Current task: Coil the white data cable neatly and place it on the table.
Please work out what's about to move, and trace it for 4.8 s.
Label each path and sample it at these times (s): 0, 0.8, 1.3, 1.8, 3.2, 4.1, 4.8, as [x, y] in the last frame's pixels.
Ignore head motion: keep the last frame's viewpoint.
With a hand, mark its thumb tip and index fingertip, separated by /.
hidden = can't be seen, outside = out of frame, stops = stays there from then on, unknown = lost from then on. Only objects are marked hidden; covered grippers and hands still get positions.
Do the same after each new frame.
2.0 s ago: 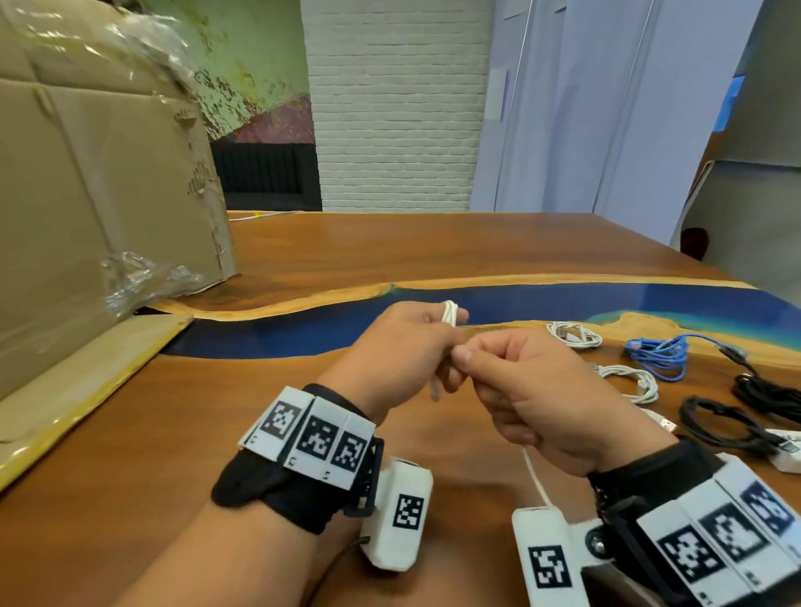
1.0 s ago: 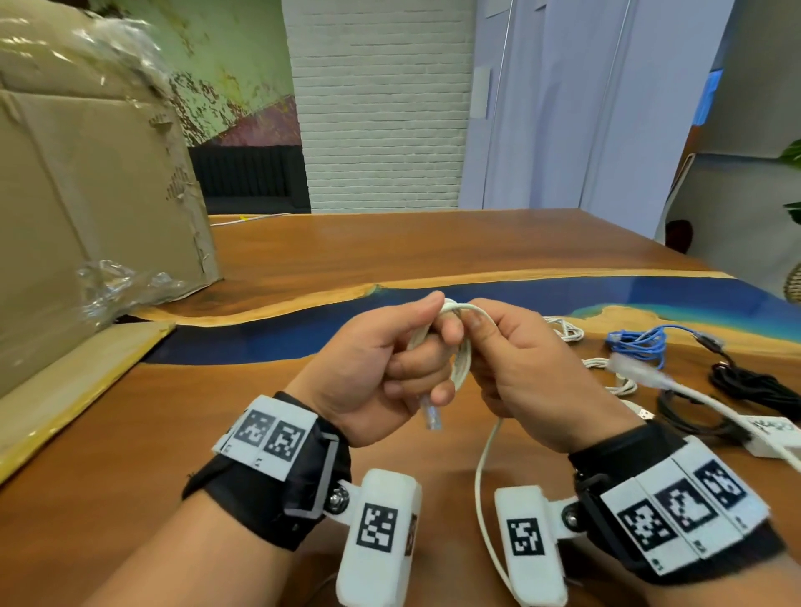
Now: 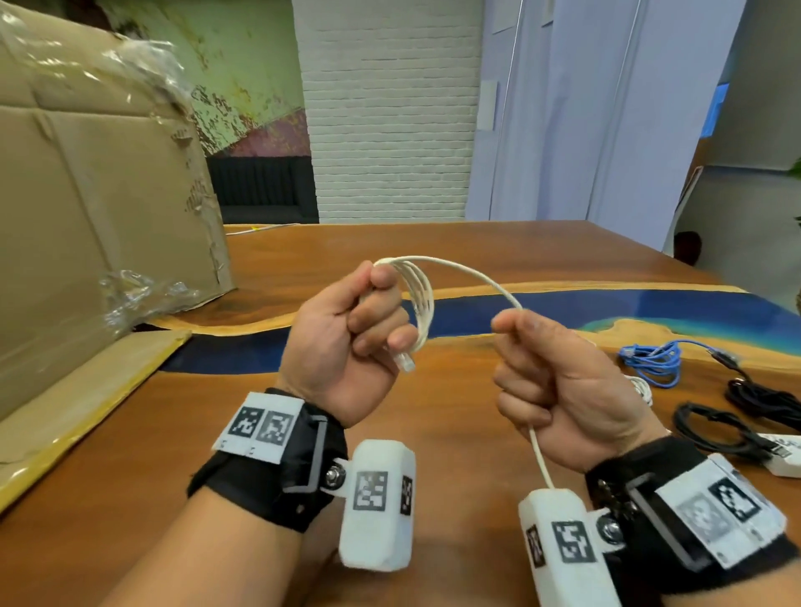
white data cable with clear plugs: [414, 298] [438, 325] [450, 340] [440, 328] [453, 355] [449, 345] [452, 356]
left hand: [379, 263]/[390, 283] [453, 317]/[469, 299] [437, 331]/[452, 383] [416, 285]/[457, 281] [439, 298]/[434, 354] [434, 299]/[447, 351] [426, 308]/[435, 313]
right hand: [520, 314]/[495, 322] [425, 419]/[421, 447] [490, 339]/[477, 348] [464, 366]/[437, 361] [471, 338]/[448, 342] [453, 351]/[456, 334] [453, 370]/[436, 329]

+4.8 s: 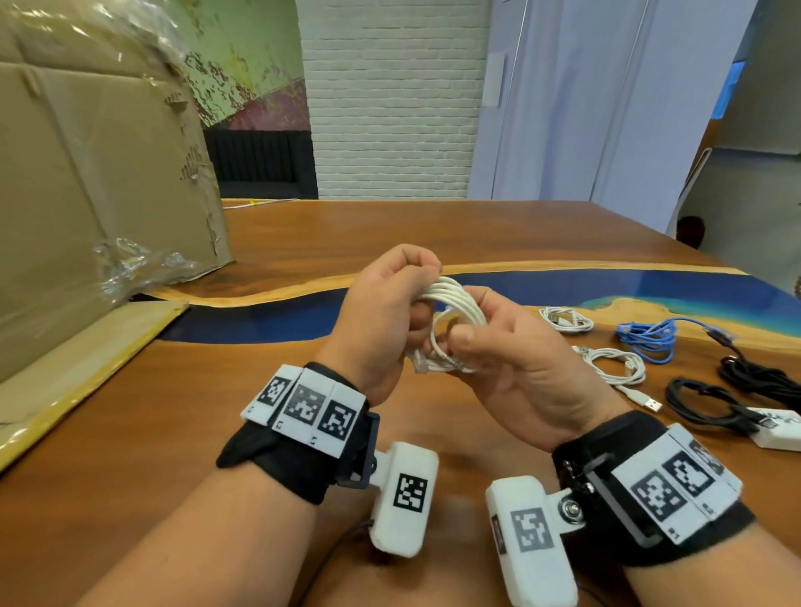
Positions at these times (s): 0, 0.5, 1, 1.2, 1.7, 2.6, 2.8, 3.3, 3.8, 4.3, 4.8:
white data cable with clear plugs: [449, 323] [443, 319] [426, 314] [424, 318] [442, 334] [448, 319] [449, 320] [447, 329] [439, 341] [450, 334] [449, 311]
left hand: [424, 275]/[433, 279] [415, 288]/[449, 288] [395, 290]/[423, 288] [404, 285]/[419, 291] [442, 287]/[458, 303] [444, 269]/[457, 288] [444, 270]/[459, 289] [440, 277]/[450, 299] [440, 287]/[454, 307] [448, 287]/[459, 306] [434, 265]/[446, 279]
right hand: [450, 335]/[434, 297] [443, 331]/[457, 304] [468, 309]/[455, 286] [478, 312]/[460, 298] [504, 307]/[496, 305] [469, 306]/[451, 287] [458, 323]/[456, 293] [429, 336]/[437, 287] [449, 326]/[461, 270] [450, 346]/[442, 303] [466, 307]/[483, 263]

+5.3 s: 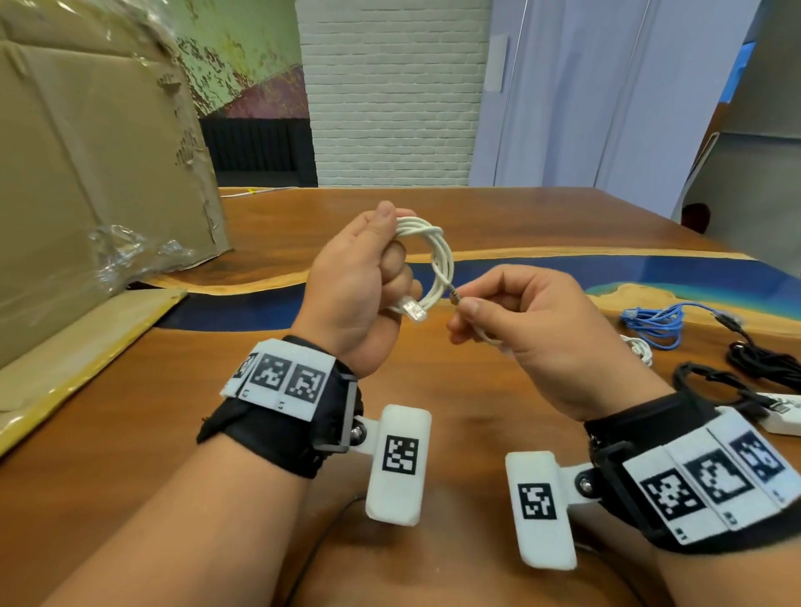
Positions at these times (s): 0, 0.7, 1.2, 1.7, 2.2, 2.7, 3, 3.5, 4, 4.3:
white data cable with clear plugs: [423, 263] [428, 267] [448, 282] [451, 270] [457, 264] [455, 268] [463, 279] [468, 283] [473, 287] [475, 298]
left hand: [388, 212]/[414, 229] [391, 220]/[418, 233] [448, 256]/[460, 255] [436, 261]/[442, 236] [441, 259]/[445, 235] [444, 257]/[440, 237] [443, 271]/[450, 258] [453, 270]/[458, 255] [447, 257]/[460, 259] [428, 267]/[443, 268]
right hand: [465, 304]/[458, 303] [457, 297]/[437, 290] [443, 311]/[434, 301] [471, 293]/[480, 264] [486, 275]/[485, 246] [483, 276]/[476, 261] [469, 288]/[460, 257] [470, 296]/[467, 255] [479, 290]/[472, 267] [496, 294]/[488, 286]

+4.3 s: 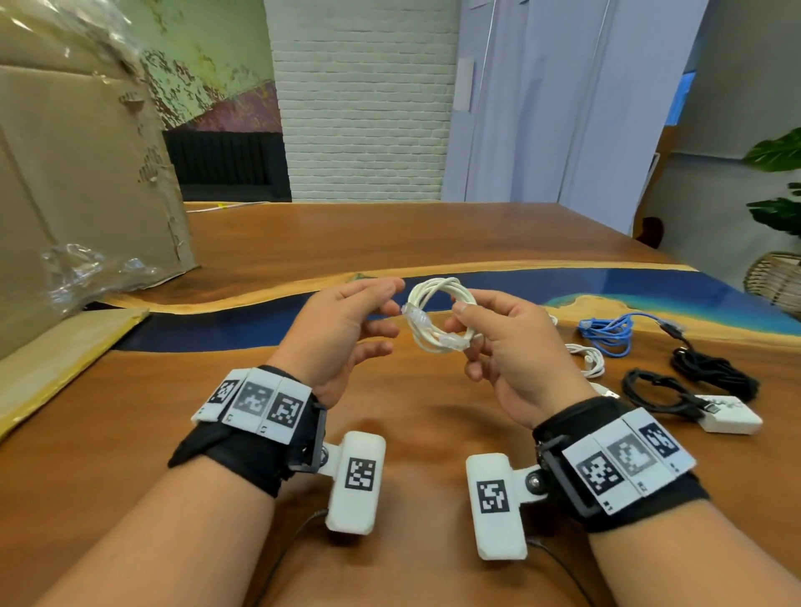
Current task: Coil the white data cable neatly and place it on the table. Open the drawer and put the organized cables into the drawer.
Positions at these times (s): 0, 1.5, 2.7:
white data cable with clear plugs: [439, 313] [489, 354] [489, 354]

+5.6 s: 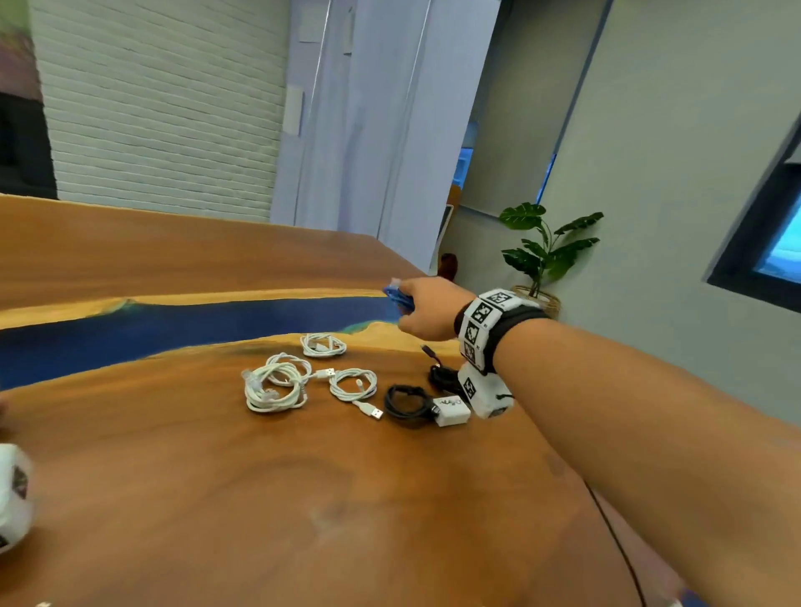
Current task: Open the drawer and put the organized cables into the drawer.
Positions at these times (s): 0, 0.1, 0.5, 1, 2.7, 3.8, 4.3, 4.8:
small coiled white cable: [323, 345] [323, 345] [323, 345] [323, 345] hidden hidden hidden outside

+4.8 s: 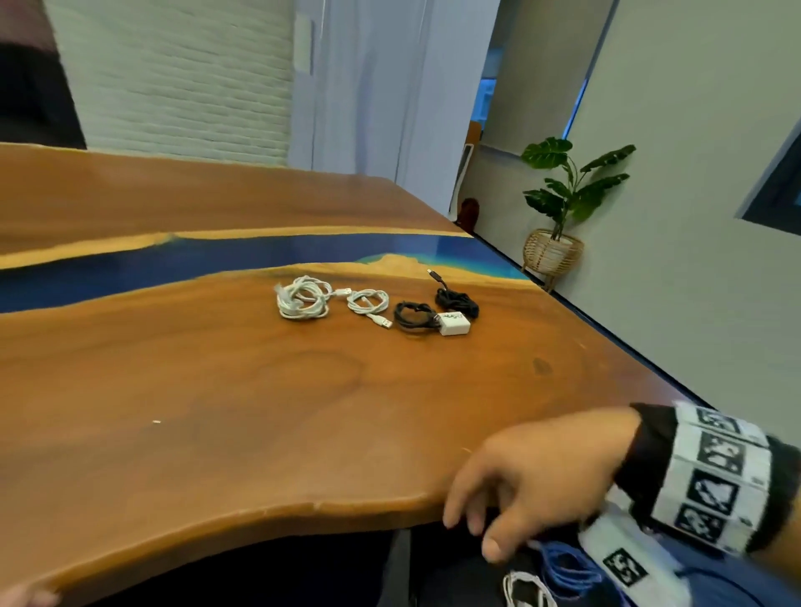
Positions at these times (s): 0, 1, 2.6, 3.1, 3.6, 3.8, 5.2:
white data cable with clear plugs: [302, 299] hidden [579, 573] [579, 573] [579, 573] [579, 573] hidden
thin white USB cable loop: [319, 289] [319, 289] [319, 289] hidden hidden hidden [451, 533]

